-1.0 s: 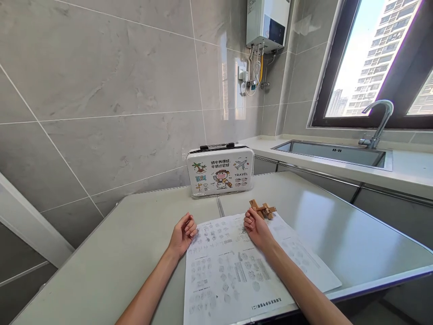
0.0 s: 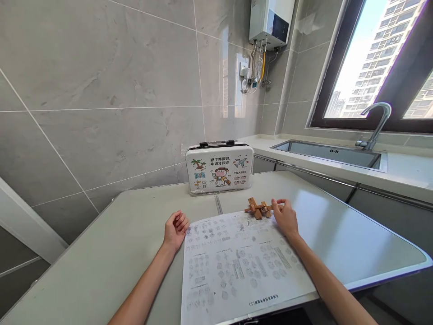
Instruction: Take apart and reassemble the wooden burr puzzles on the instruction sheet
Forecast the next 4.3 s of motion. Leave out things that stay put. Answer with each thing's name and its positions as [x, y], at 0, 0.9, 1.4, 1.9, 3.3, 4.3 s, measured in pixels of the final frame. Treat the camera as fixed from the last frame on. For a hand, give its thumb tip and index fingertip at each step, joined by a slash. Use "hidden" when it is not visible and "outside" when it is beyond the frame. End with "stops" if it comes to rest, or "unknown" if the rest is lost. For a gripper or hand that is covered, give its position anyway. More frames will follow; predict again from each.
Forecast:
light wooden burr puzzle: [265, 210] [236, 202] [212, 224] [210, 224] [214, 224] [218, 230]
left hand: [183, 211]/[175, 221] [198, 217]/[191, 226] [218, 233]/[218, 220] [217, 234]/[217, 219] [219, 233]/[216, 216] [218, 236]/[221, 219]
right hand: [274, 200]/[276, 205] [242, 204]/[242, 207] [219, 228]/[218, 227] [218, 226]/[214, 229] [217, 230]/[218, 225] [218, 241]/[216, 241]

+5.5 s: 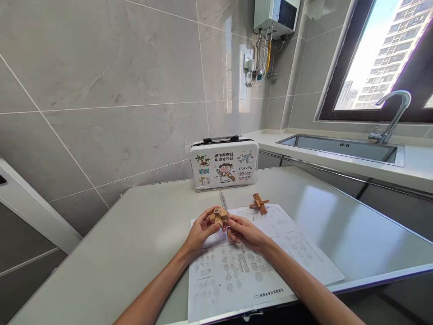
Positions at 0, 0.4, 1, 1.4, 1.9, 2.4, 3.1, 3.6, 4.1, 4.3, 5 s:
light notched wooden piece: hidden hidden hidden [208, 209] [201, 216] [200, 219] [200, 215] [200, 215] [200, 215] [200, 215] [206, 218]
left hand: [220, 225]/[219, 207] [221, 228]/[222, 208] [222, 229]/[218, 208] [210, 215]/[208, 201] [209, 222]/[200, 209] [209, 215]/[212, 212] [218, 220]/[220, 227] [220, 222]/[216, 234] [218, 229]/[210, 239] [217, 223]/[210, 231] [210, 224]/[210, 209]
right hand: [228, 220]/[225, 226] [230, 219]/[225, 226] [230, 218]/[224, 222] [231, 216]/[228, 220] [233, 212]/[231, 218] [233, 213]/[230, 218] [229, 218]/[224, 220] [226, 221]/[226, 219] [230, 225]/[233, 225] [230, 228]/[232, 226] [225, 232]/[227, 226]

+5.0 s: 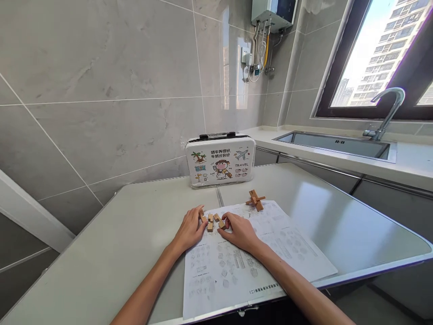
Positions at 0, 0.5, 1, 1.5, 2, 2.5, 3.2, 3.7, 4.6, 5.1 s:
light wooden burr puzzle: [220, 221] [218, 223] [212, 227] [201, 219] [201, 218] [199, 217] [195, 216] stops
dark wooden cross puzzle: [255, 200] [255, 200] [255, 200] [255, 200] [255, 200] [256, 198] [221, 218] [219, 222] [217, 224] [218, 220]
left hand: [206, 222]/[206, 207] [207, 232]/[211, 212] [220, 237]/[219, 215] [211, 221]/[207, 212] [210, 218]/[206, 205] [212, 219]/[211, 210] [223, 232]/[218, 208] [225, 239]/[221, 210] [227, 237]/[217, 212] [228, 239]/[220, 214]
right hand: [222, 230]/[224, 224] [221, 231]/[223, 225] [220, 232]/[217, 226] [225, 223]/[222, 222] [237, 202]/[237, 207] [253, 194]/[251, 201] [226, 220]/[233, 229] [227, 217]/[232, 227] [224, 215]/[225, 220] [227, 213]/[226, 216]

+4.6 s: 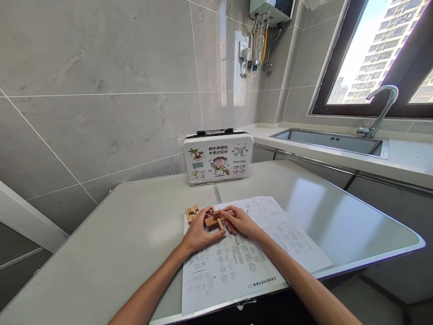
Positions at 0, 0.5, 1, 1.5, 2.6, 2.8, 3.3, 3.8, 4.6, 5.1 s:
dark wooden cross puzzle: [214, 220] [215, 216] [213, 213] [210, 212] [217, 212] [218, 212] [218, 213] [224, 212] [219, 218] [219, 218]
dark slotted wooden slat: hidden hidden [222, 201] hidden hidden hidden hidden hidden [209, 219] [207, 222]
left hand: [224, 233]/[214, 209] [225, 235]/[217, 210] [215, 219]/[217, 213] [199, 205]/[220, 213] [220, 221]/[223, 222] [218, 219]/[223, 220] [218, 220]/[223, 219] [217, 215]/[222, 215] [209, 216]/[206, 208] [209, 222]/[208, 218]
right hand: [221, 212]/[222, 216] [224, 209]/[223, 213] [229, 201]/[232, 206] [221, 216]/[228, 221] [219, 221]/[215, 215] [217, 220]/[213, 216] [219, 220]/[213, 215] [217, 218]/[219, 218] [230, 208]/[229, 212] [227, 211]/[225, 211]

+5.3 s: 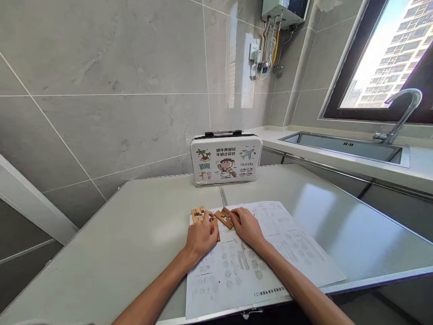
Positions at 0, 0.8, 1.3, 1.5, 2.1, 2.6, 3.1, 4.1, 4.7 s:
dark wooden cross puzzle: [224, 219] [221, 222] [219, 222] [218, 221] [208, 215] [212, 214] stops
dark slotted wooden slat: [216, 231] [215, 232] [214, 231] [214, 229] [201, 216] [207, 213] stops
dark slotted wooden slat: [228, 213] [227, 219] hidden hidden hidden [219, 213] stops
left hand: [215, 224]/[215, 218] [212, 216]/[210, 207] [207, 215]/[209, 214] [205, 216]/[208, 213] [201, 213]/[202, 207] [193, 205]/[195, 206] [191, 204]/[194, 204] [185, 200]/[190, 206] [201, 225]/[196, 206]
right hand: [232, 213]/[230, 216] [230, 216]/[229, 218] [219, 243]/[211, 223] [219, 240]/[211, 225] [209, 223]/[203, 214] [248, 206]/[242, 206] [247, 209]/[241, 211] stops

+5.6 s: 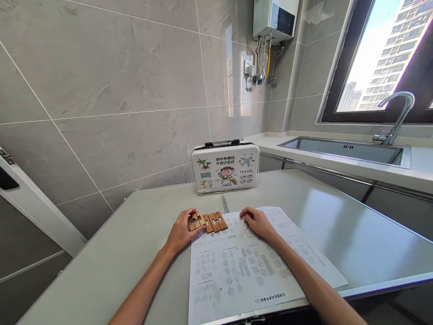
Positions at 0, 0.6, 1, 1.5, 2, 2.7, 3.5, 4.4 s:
light wooden burr puzzle: [196, 221] [237, 221] [237, 219] [247, 209] [248, 212] [247, 213] [244, 212] [236, 214]
left hand: [203, 226]/[197, 211] [246, 233]/[239, 210] [238, 230]/[230, 210] [233, 222]/[225, 205] [227, 217]/[224, 205] [225, 216]/[220, 216] [223, 214]/[222, 218] [229, 214]/[229, 224]
right hand: [245, 216]/[241, 218] [235, 218]/[229, 224] [237, 216]/[231, 219] [246, 204]/[237, 205] [247, 202]/[239, 206] [245, 203]/[237, 210] [240, 209]/[234, 212] [242, 218]/[234, 205]

